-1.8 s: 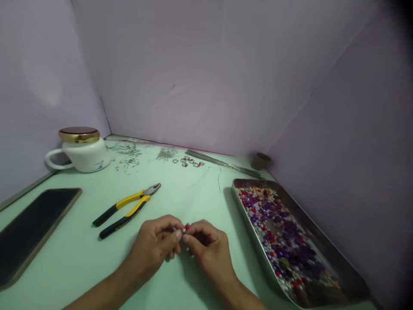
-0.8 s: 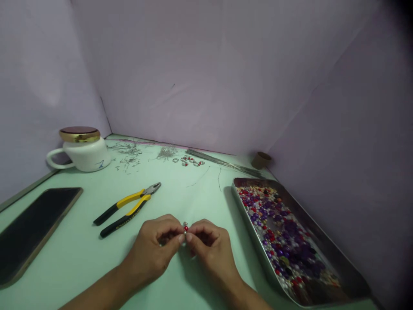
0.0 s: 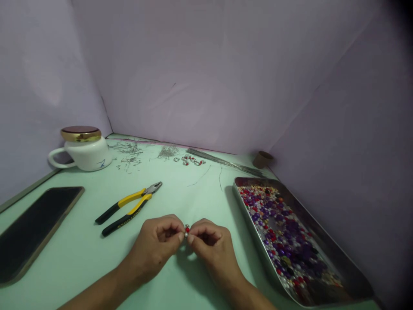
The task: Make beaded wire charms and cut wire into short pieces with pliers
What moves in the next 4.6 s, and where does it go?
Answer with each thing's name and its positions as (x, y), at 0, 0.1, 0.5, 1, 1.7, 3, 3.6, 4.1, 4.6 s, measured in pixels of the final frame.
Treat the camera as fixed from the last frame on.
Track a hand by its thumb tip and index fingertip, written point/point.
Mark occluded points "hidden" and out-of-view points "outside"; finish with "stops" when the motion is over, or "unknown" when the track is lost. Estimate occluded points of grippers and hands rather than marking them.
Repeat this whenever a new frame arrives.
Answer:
red and white beaded wire charm: (187, 231) (188, 230) (188, 226) (188, 226) (189, 227) (188, 229) (189, 227) (181, 221) (185, 228)
left hand: (182, 235)/(182, 242) (184, 234)/(183, 240) (188, 231)/(185, 236) (187, 233)/(184, 234) (187, 231)/(185, 233) (189, 230)/(185, 236) (188, 228)/(187, 229) (182, 222)/(183, 220) (183, 227)/(187, 226)
right hand: (188, 237)/(188, 242) (189, 237)/(188, 241) (188, 230)/(188, 236) (188, 231)/(187, 233) (185, 233)/(189, 233) (189, 233)/(191, 238) (189, 229)/(188, 223) (192, 231)/(189, 216) (190, 228)/(189, 218)

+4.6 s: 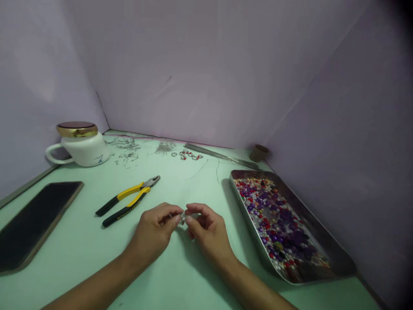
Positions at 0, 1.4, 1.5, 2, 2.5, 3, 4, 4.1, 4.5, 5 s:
left hand: (181, 217)/(184, 216) (182, 220)/(183, 223) (182, 220)/(183, 223) (182, 222)/(185, 220) (183, 217)/(183, 219) (182, 215)/(184, 220) (181, 218)/(182, 218) (182, 218)/(180, 216) (183, 216)/(185, 207) (183, 218)/(186, 213)
right hand: (187, 217)/(186, 209) (184, 220)/(184, 214) (184, 220)/(183, 213) (184, 216)/(184, 213) (184, 214)/(184, 206) (184, 216)/(183, 210) (182, 217)/(183, 218) stops

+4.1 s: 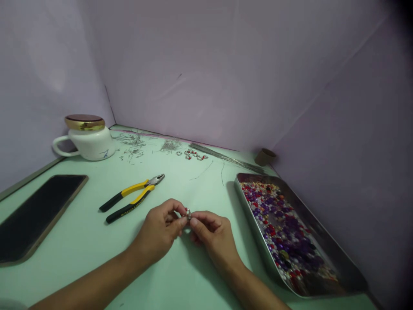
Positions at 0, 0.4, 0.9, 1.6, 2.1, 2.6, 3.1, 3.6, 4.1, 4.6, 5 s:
left hand: (187, 219)/(185, 217) (188, 217)/(190, 208) (188, 219)/(191, 214) (189, 226)/(193, 224) (189, 226)/(193, 224) (190, 217)/(195, 209) (187, 220)/(190, 212) (179, 223)/(185, 226) (183, 221)/(186, 223) (182, 221)/(185, 224) (184, 220)/(190, 220)
right hand: (189, 218)/(187, 219) (190, 216)/(189, 218) (191, 217)/(187, 218) (191, 224)/(190, 228) (186, 223)/(189, 229) (196, 211)/(191, 218) (186, 221)/(186, 216) (190, 227)/(188, 221) (195, 221)/(185, 216) (195, 223)/(186, 221) (193, 217)/(192, 212)

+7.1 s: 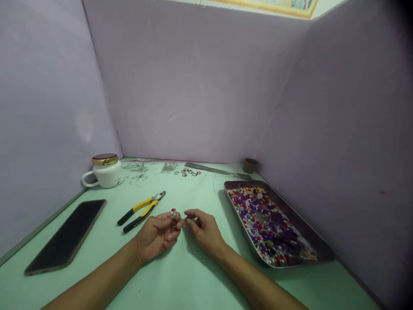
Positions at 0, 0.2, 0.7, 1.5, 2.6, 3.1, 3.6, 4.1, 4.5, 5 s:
red and white beaded wire charm: (174, 214) (179, 221) (181, 220) (182, 224) (180, 220) (180, 220) (181, 215) (182, 218) (183, 219) (180, 219)
left hand: (175, 220)/(177, 220) (180, 223)/(180, 226) (181, 220)/(180, 229) (182, 222)/(182, 234) (179, 218)/(179, 232) (179, 219)/(178, 228) (182, 220)/(182, 221) stops
right hand: (188, 219)/(183, 213) (184, 220)/(181, 212) (179, 227)/(178, 216) (178, 233)/(176, 217) (177, 234)/(176, 213) (179, 219)/(179, 221) (180, 213)/(181, 216) (182, 213)/(181, 213) (181, 216)/(181, 218) (182, 222)/(182, 215)

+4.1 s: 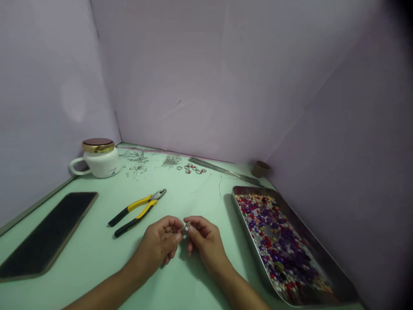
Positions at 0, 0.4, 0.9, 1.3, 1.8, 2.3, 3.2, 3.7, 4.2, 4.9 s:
left hand: (185, 231)/(181, 230) (185, 234)/(183, 232) (182, 227)/(183, 229) (182, 232)/(184, 233) (185, 231)/(182, 236) (184, 235)/(182, 239) (184, 234)/(184, 240) (183, 235)/(183, 240) (184, 233)/(183, 239) (182, 234)/(184, 242)
right hand: (186, 224)/(184, 221) (184, 227)/(184, 227) (184, 233)/(184, 223) (184, 236)/(183, 237) (184, 235)/(183, 236) (186, 234)/(184, 237) stops

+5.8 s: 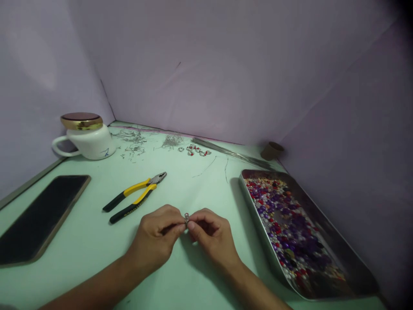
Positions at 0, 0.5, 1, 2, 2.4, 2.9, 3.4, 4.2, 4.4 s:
right hand: (188, 223)/(187, 223) (188, 226)/(187, 223) (187, 227)/(189, 228) (187, 227)/(188, 230) (185, 227)/(187, 231) (187, 230)/(188, 234) (187, 226)/(189, 229) (191, 221)/(190, 218) (190, 222)/(190, 219)

